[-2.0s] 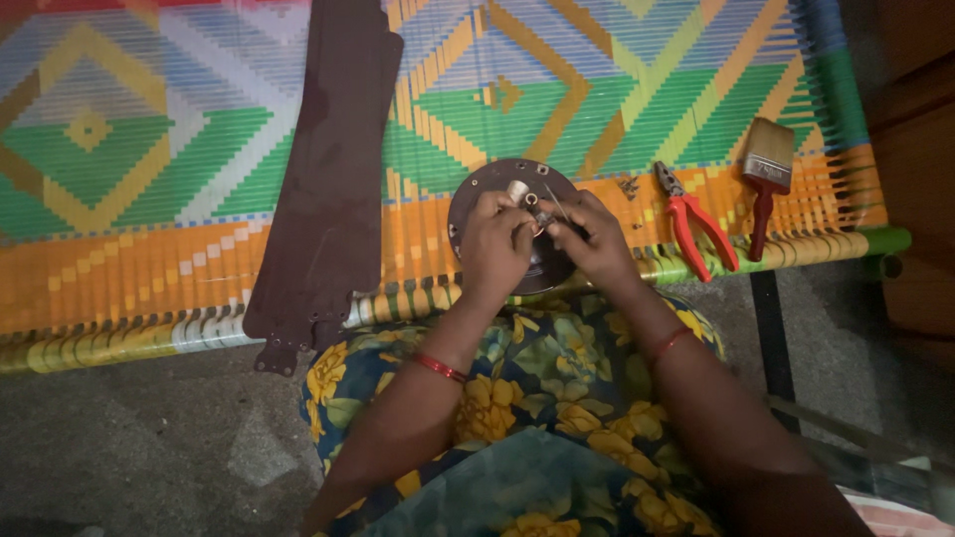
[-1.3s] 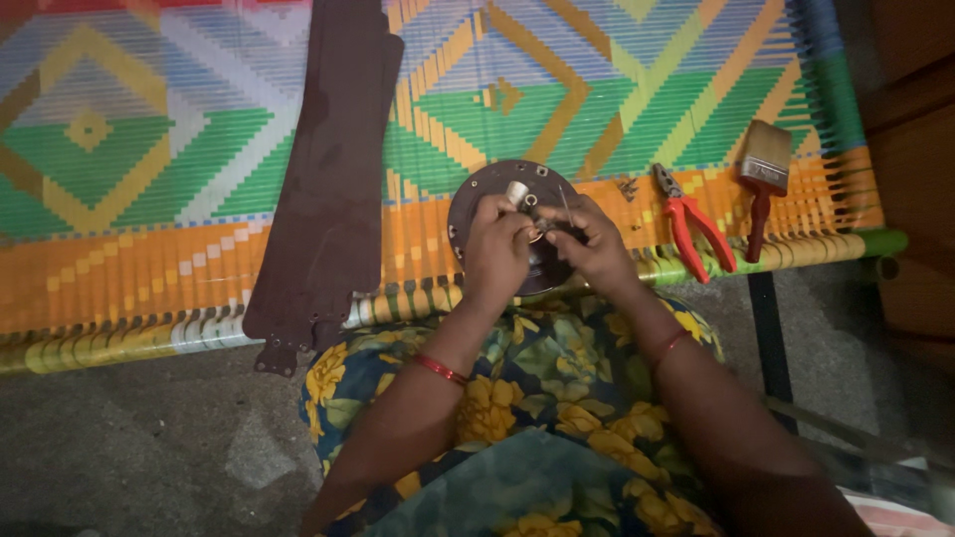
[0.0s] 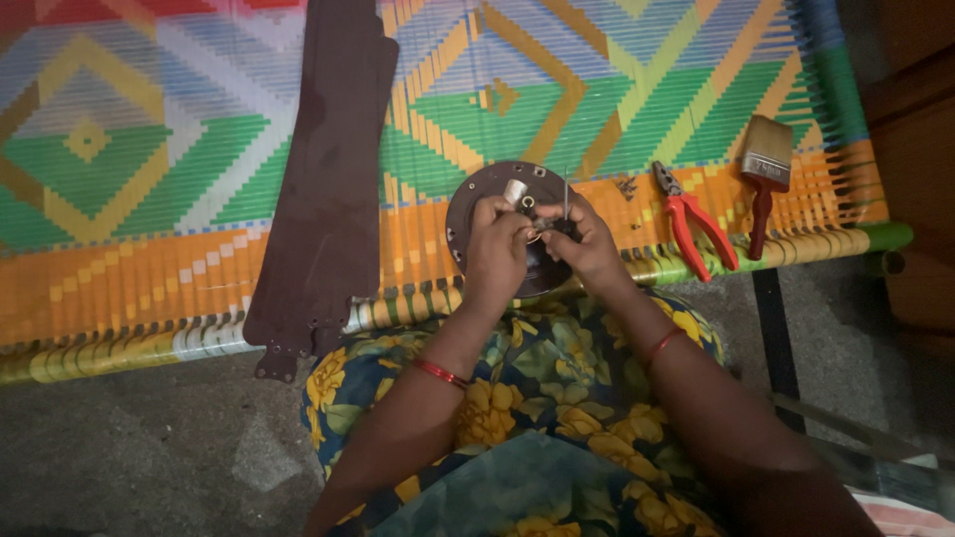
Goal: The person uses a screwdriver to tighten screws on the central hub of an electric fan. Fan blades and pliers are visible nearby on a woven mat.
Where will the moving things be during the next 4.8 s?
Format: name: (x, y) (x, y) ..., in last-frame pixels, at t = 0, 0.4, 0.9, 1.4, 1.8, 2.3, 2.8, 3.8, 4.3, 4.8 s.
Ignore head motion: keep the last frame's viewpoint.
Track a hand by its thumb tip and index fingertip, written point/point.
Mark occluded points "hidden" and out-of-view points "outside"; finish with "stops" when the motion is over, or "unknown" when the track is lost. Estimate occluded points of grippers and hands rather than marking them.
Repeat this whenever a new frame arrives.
left hand: (529, 228)/(526, 225) (528, 230)/(522, 220) (519, 229)/(524, 219) (525, 232)/(544, 206) (524, 230)/(545, 205) (531, 232)/(544, 209) (519, 233)/(546, 204) (525, 234)/(543, 207) stops
right hand: (547, 234)/(542, 213) (548, 232)/(542, 212) (553, 237)/(550, 201) (548, 230)/(551, 202) (549, 231)/(552, 196) (554, 234)/(555, 195) (555, 236)/(555, 195) (556, 234)/(554, 196) (556, 234)/(556, 197) (558, 237)/(560, 201)

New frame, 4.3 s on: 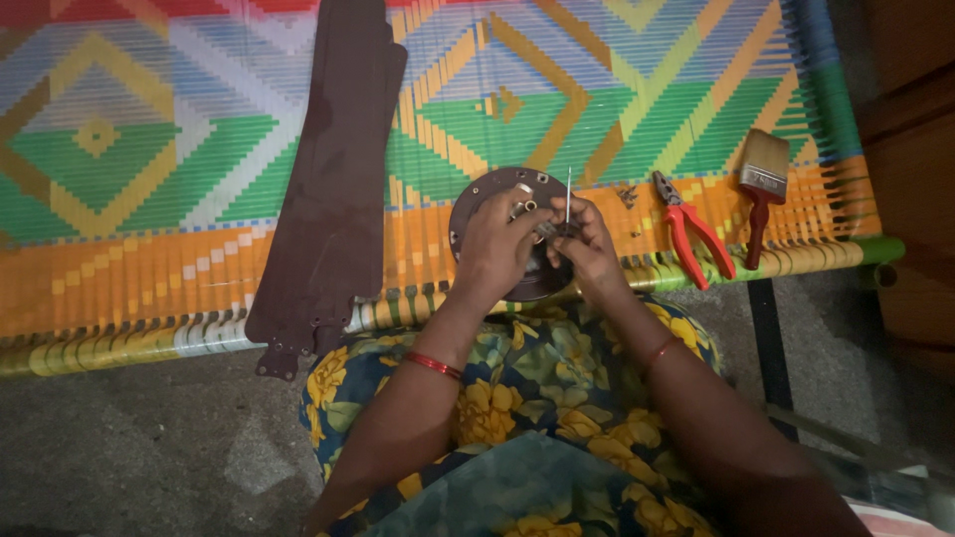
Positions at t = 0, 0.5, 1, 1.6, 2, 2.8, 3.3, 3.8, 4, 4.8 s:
black-handled screwdriver: (567, 221) (569, 223) (582, 258) (581, 280) (580, 279) stops
right hand: (556, 240)/(557, 204) (559, 243)/(561, 207) (581, 273)/(588, 242) (588, 303)/(588, 281) (581, 295)/(581, 278) stops

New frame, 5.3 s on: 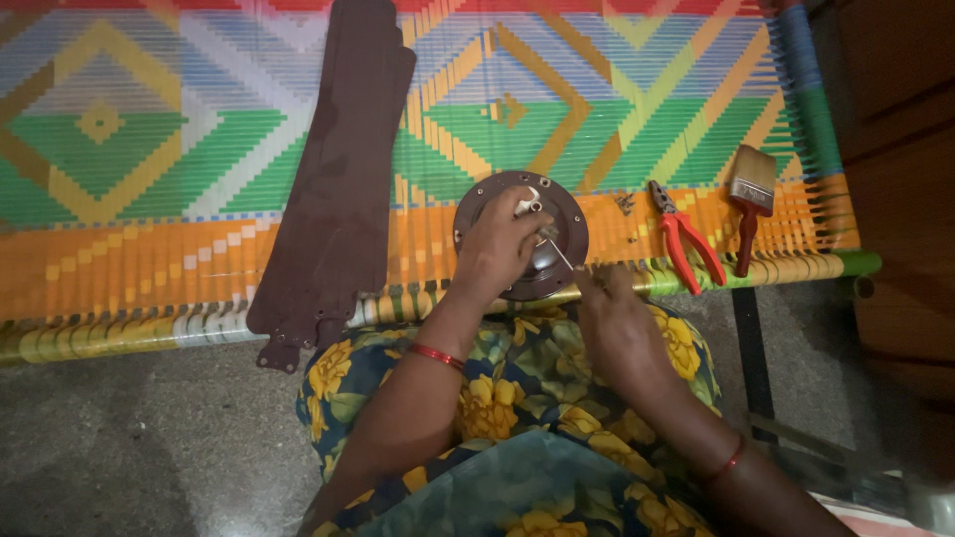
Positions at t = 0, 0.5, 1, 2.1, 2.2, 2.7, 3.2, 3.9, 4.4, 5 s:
black-handled screwdriver: (579, 277) (584, 274) (579, 275) (580, 281) (576, 279) (598, 261) (591, 268) (588, 271) (584, 271) (574, 277)
right hand: (591, 305)/(584, 267) (584, 298)/(587, 281) (580, 301)/(578, 276) (580, 297)/(584, 277) (581, 295)/(588, 274) (631, 276)/(650, 259) (595, 298)/(620, 282) (585, 299)/(605, 285) (578, 305)/(609, 287) (572, 303)/(566, 288)

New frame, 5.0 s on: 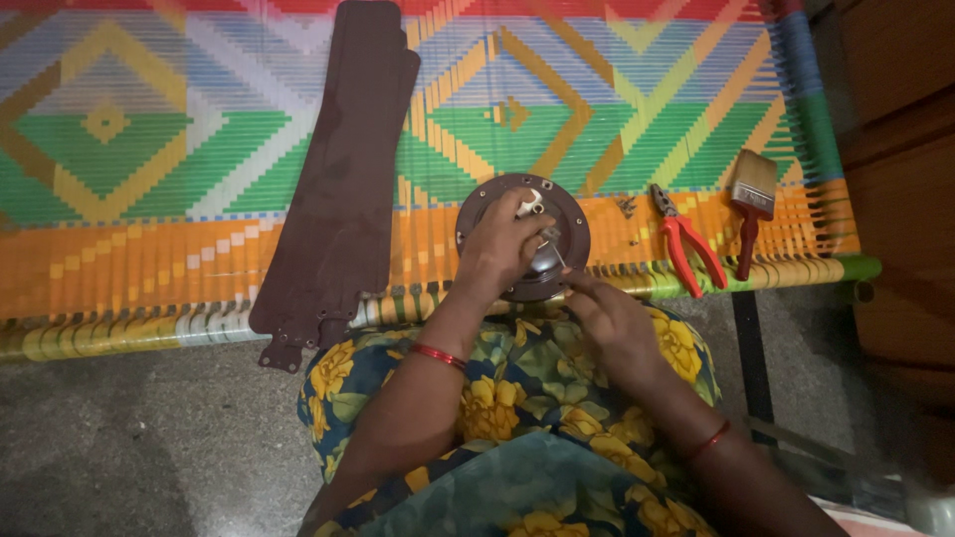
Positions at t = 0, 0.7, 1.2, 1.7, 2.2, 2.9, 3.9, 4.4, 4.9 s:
right hand: (572, 305)/(566, 290) (575, 296)/(596, 285) (583, 296)/(594, 292) (595, 302)/(594, 301) (596, 308)/(593, 306) (597, 306)/(593, 304) (567, 303)/(582, 278) (581, 286)/(583, 262) (582, 283)/(589, 253)

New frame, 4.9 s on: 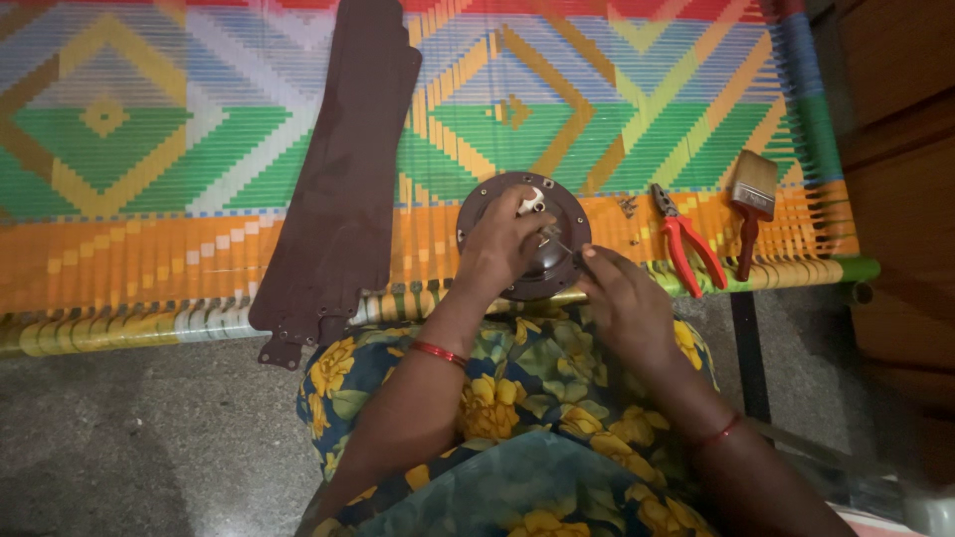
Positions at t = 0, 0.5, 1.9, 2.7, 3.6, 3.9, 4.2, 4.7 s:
right hand: (581, 281)/(588, 251) (574, 287)/(586, 266) (564, 290)/(602, 288) (583, 298)/(589, 275) (563, 295)/(598, 281) (574, 289)/(612, 272) (565, 301)/(582, 262) (579, 293)/(596, 275)

